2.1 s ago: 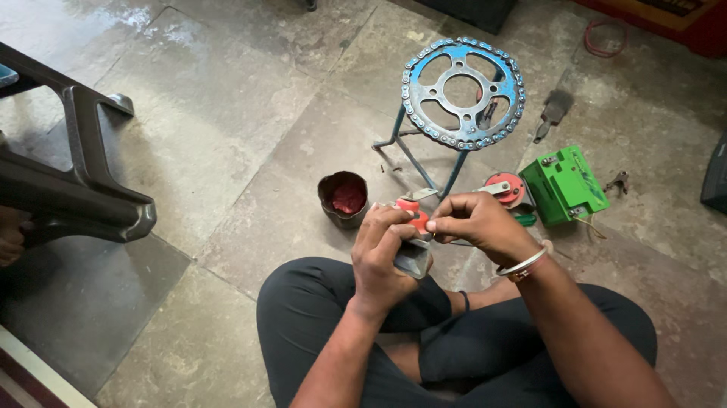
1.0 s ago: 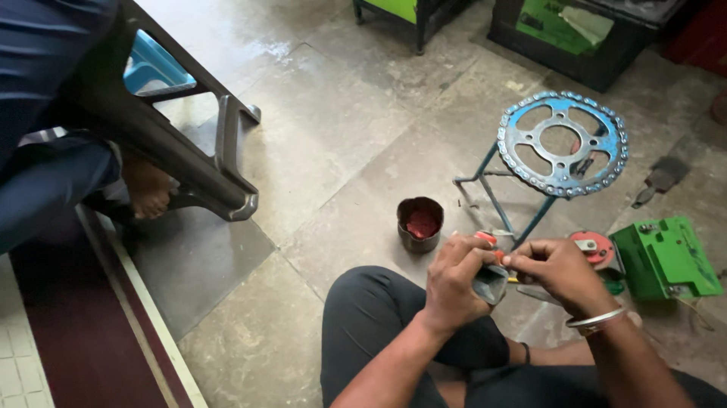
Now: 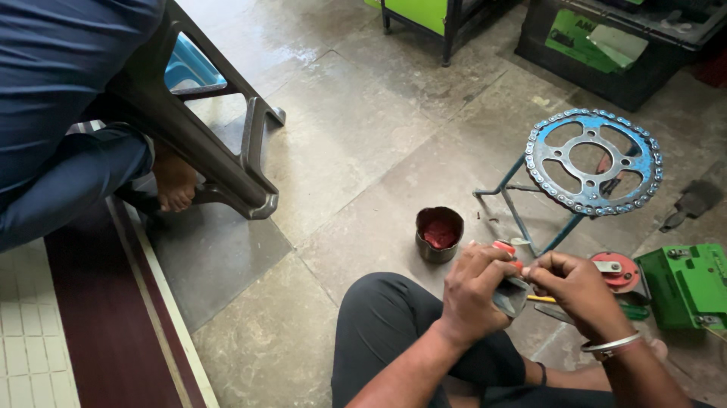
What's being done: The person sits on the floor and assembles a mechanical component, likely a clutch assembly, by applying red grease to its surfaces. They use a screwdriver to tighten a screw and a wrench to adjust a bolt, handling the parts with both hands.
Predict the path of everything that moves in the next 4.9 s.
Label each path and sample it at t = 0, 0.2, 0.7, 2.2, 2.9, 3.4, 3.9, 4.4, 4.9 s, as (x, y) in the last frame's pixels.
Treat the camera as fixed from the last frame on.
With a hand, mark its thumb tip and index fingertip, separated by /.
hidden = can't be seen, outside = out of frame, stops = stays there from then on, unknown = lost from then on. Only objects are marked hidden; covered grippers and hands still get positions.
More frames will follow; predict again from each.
red and black horn with metal bracket: (509, 281) (509, 281) (510, 279) (512, 280) (475, 252) (485, 267) (496, 265) (449, 237) (415, 220)
long yellow screwdriver with green handle: (552, 299) (552, 299) (552, 299) (552, 299) (552, 299) (552, 299) (552, 299) (552, 299) (530, 288)
left hand: (517, 285)/(515, 271) (518, 282)/(516, 269) (520, 281)/(514, 268) (521, 285)/(516, 268) (485, 266)/(461, 248) (490, 281)/(462, 263) (492, 281)/(479, 246) (432, 243)/(428, 219) (417, 235)/(396, 213)
right hand: (528, 271)/(528, 275) (529, 274)/(526, 274) (533, 272)/(532, 274) (533, 270)/(532, 275) (539, 267)/(528, 253) (510, 296)/(521, 245) (516, 284)/(535, 242) (502, 276)/(502, 263) (520, 297)/(512, 288)

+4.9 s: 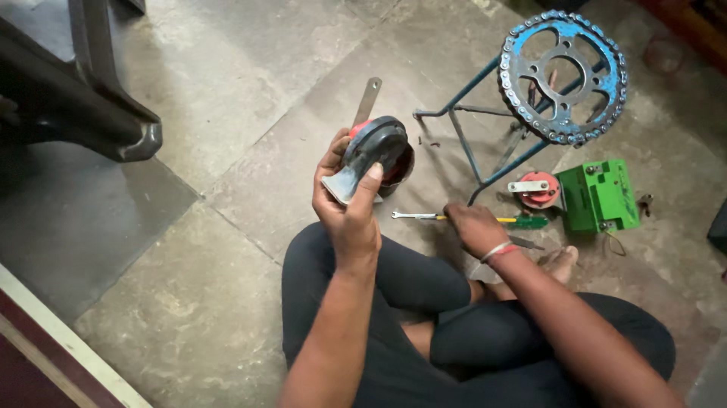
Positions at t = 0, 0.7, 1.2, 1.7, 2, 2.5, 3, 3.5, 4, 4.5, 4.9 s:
red and black horn with metal bracket: (371, 151) (364, 159) (374, 165) (378, 169) (379, 171) (384, 172) (386, 174) (388, 171) (385, 171) stops
long yellow screwdriver with green handle: (488, 220) (477, 230) (465, 264) (471, 270) (476, 269) (489, 271) (485, 272) (470, 285) (471, 270) (472, 284) (481, 262)
left hand: (375, 170)/(346, 142) (377, 174)/(339, 143) (391, 180)/(359, 149) (392, 186)/(369, 153) (394, 185)/(371, 156) (402, 188)/(382, 158) (404, 189)/(385, 158) (401, 189)/(384, 159) (400, 187)/(379, 160) (401, 190)/(381, 162) (393, 183)/(371, 155)
right hand: (457, 223)/(449, 215) (492, 271)/(486, 241) (513, 331)/(516, 290) (521, 326)/(526, 291) (535, 338)/(531, 297) (550, 346)/(548, 319) (543, 346)/(551, 325) (528, 344)/(497, 358) (532, 339)/(522, 319) (550, 344)/(496, 352) (537, 313)/(517, 311)

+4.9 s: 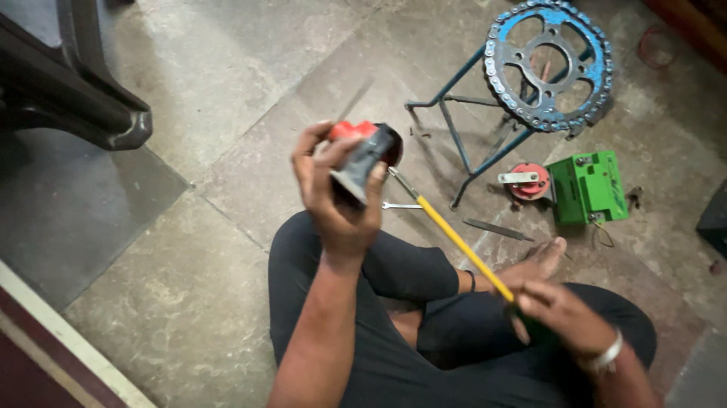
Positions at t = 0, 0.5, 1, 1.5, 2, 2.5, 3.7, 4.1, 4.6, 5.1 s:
red and black horn with metal bracket: (363, 154) (400, 173) (415, 185) (432, 182) (434, 187) (422, 175) (342, 137) (350, 143) (366, 149) (388, 152)
long yellow screwdriver with green handle: (463, 247) (451, 200) (430, 217) (430, 217) (430, 217) (430, 217) (441, 232) (452, 234) (466, 234) (466, 250)
small silver wrench: (402, 206) (430, 199) (471, 188) (536, 170) (486, 198) (475, 143) (327, 84) (353, 94) (383, 92) (432, 97)
left hand: (377, 167)/(355, 137) (414, 189)/(388, 185) (426, 213)/(422, 202) (456, 225)/(440, 181) (447, 231)/(453, 183) (435, 199)/(424, 159) (356, 150)/(329, 118) (364, 152)/(342, 124) (379, 158)/(361, 127) (400, 162)/(388, 133)
right hand: (517, 299)/(498, 297) (458, 211)/(462, 204) (404, 203)/(396, 193) (559, 206)/(560, 182) (532, 223)/(529, 206) (526, 172)/(519, 139) (497, 312)/(500, 281) (509, 316)/(510, 276) (531, 305)/(532, 289) (514, 319)/(527, 296)

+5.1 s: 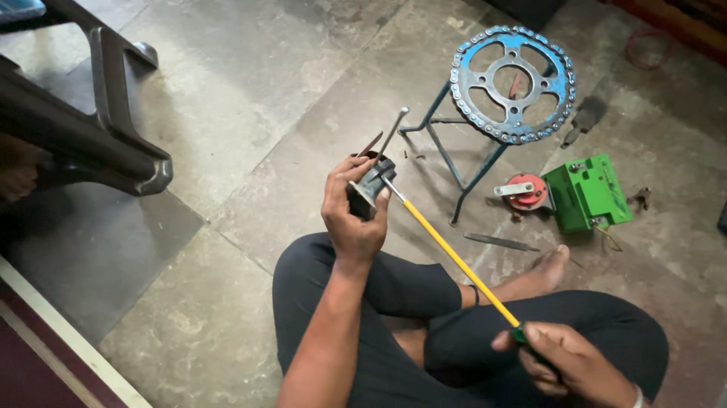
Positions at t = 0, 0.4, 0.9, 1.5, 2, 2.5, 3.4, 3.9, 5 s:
red and black horn with metal bracket: (370, 181) (370, 185) (369, 183) (364, 188) (368, 195) (364, 190) (360, 199) (356, 197) (446, 235)
long yellow screwdriver with green handle: (463, 265) (459, 265) (465, 261) (475, 271) (469, 289) (453, 285) (463, 290) (453, 296) (564, 146)
small silver wrench: (392, 131) (381, 137) (388, 135) (386, 159) (381, 165) (358, 172) (372, 182) (383, 152) (488, 205)
left hand: (383, 189)/(368, 164) (382, 190)/(365, 166) (382, 188)/(362, 165) (379, 196)/(361, 175) (382, 202)/(364, 178) (374, 201)/(354, 185) (373, 209)/(353, 187) (369, 205)/(349, 185) (442, 244)/(445, 213)
right hand: (521, 331)/(533, 307) (513, 346)/(509, 325) (536, 318)/(531, 329) (536, 333)/(546, 316) (538, 344)/(521, 335) (521, 351)/(509, 345) (515, 352)/(512, 344) (530, 358)/(506, 387) (500, 219)/(490, 199)

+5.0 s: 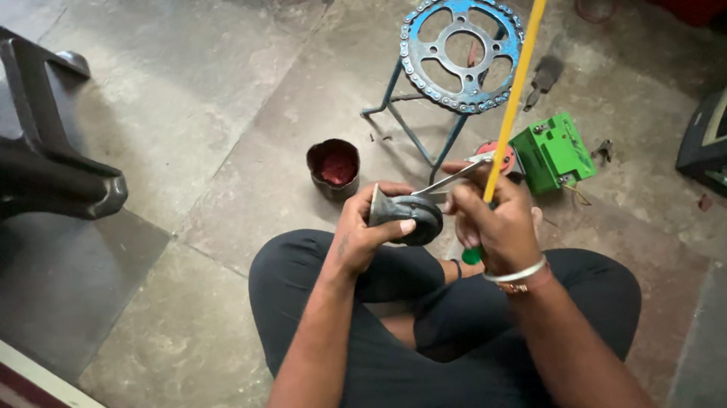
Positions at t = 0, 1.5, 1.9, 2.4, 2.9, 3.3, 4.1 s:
red and black horn with metal bracket: (411, 215) (413, 215) (423, 220) (429, 222) (431, 222) (427, 224) (413, 201)
long yellow screwdriver with green handle: (512, 108) (505, 152) (464, 151) (598, 226) (537, 253) (439, 216) (466, 179)
small silver wrench: (449, 179) (479, 216) (465, 223) (488, 223) (482, 228) (478, 227) (381, 170)
left hand: (408, 225)/(408, 192) (400, 208)/(408, 194) (434, 240)/(416, 201) (439, 243)/(431, 208) (440, 245)/(446, 215) (437, 244)/(438, 219) (418, 214)/(411, 188)
right hand: (461, 191)/(450, 172) (478, 209)/(460, 208) (459, 230)/(446, 218) (489, 226)/(484, 213) (474, 234)/(468, 218) (459, 235)/(452, 215) (467, 215)/(469, 193)

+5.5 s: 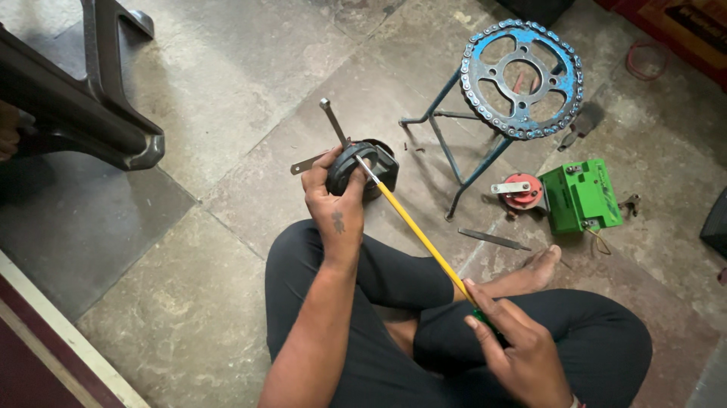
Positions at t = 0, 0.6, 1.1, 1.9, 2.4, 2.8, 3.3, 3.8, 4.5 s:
red and black horn with metal bracket: (361, 168) (365, 166) (366, 165) (387, 170) (389, 168) (395, 168) (392, 163) (360, 156) (402, 202)
long yellow screwdriver with green handle: (432, 249) (440, 251) (445, 253) (460, 267) (468, 261) (458, 267) (456, 264) (464, 236) (457, 239)
small silver wrench: (335, 124) (358, 129) (370, 135) (411, 150) (405, 144) (402, 143) (384, 144) (329, 107) (418, 145)
left hand: (363, 168)/(343, 150) (370, 169)/(355, 147) (380, 174)/(364, 148) (403, 182)/(391, 154) (406, 181)/(392, 154) (406, 178)/(392, 155) (403, 174)/(381, 156) (364, 154)/(342, 133) (407, 205)/(399, 177)
right hand: (471, 324)/(470, 282) (489, 318)/(472, 309) (497, 318)/(487, 308) (518, 341)/(489, 343) (507, 335)/(510, 318) (491, 345)/(473, 324) (488, 340)/(493, 304) (507, 307)/(505, 284) (449, 192)/(444, 184)

